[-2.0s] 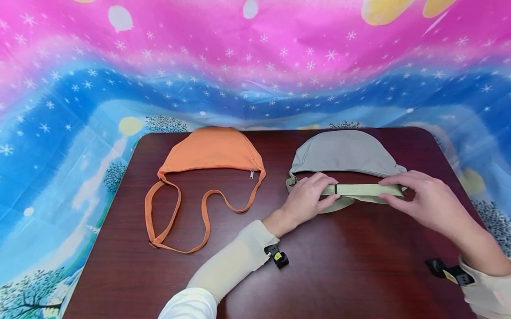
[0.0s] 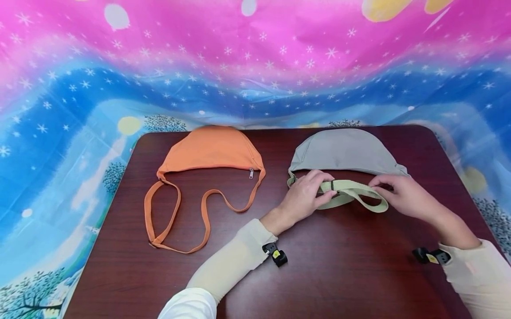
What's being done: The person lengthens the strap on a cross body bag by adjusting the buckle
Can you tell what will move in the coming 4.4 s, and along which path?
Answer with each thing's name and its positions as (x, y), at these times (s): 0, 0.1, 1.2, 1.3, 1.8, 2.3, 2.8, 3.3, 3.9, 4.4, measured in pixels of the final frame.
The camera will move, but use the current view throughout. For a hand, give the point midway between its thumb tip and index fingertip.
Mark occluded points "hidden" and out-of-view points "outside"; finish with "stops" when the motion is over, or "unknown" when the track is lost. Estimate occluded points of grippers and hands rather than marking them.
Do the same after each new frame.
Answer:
left hand: (338, 186) (336, 184) (321, 171) (320, 170) (312, 168) (313, 170) (324, 180) (332, 186) stops
right hand: (374, 191) (379, 192) (416, 202) (418, 203) (426, 202) (429, 202) (409, 195) (366, 187) (336, 185) (341, 187)

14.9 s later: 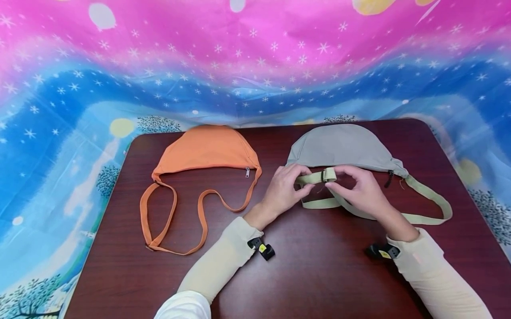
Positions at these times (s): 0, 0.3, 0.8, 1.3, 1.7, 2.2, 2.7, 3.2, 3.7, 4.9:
left hand: (315, 180) (317, 179) (311, 180) (307, 178) (309, 176) (302, 179) (302, 177) (305, 174) stops
right hand: (331, 180) (327, 180) (322, 178) (321, 177) (314, 178) (315, 177) (316, 175) (310, 177) (312, 178) (335, 185)

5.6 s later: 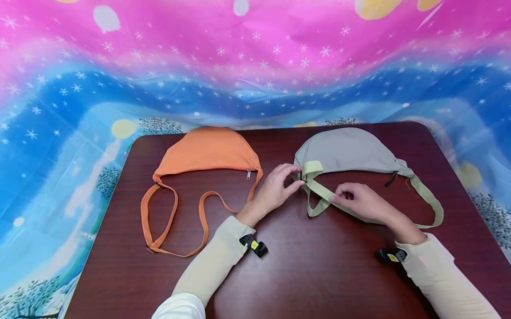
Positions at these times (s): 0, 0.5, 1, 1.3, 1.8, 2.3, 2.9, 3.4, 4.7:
left hand: (306, 177) (302, 177) (302, 178) (293, 172) (296, 176) (300, 188) (295, 180) (290, 172) (285, 163)
right hand: (338, 202) (354, 202) (373, 213) (381, 214) (381, 215) (357, 218) (342, 226) (342, 241) (315, 234)

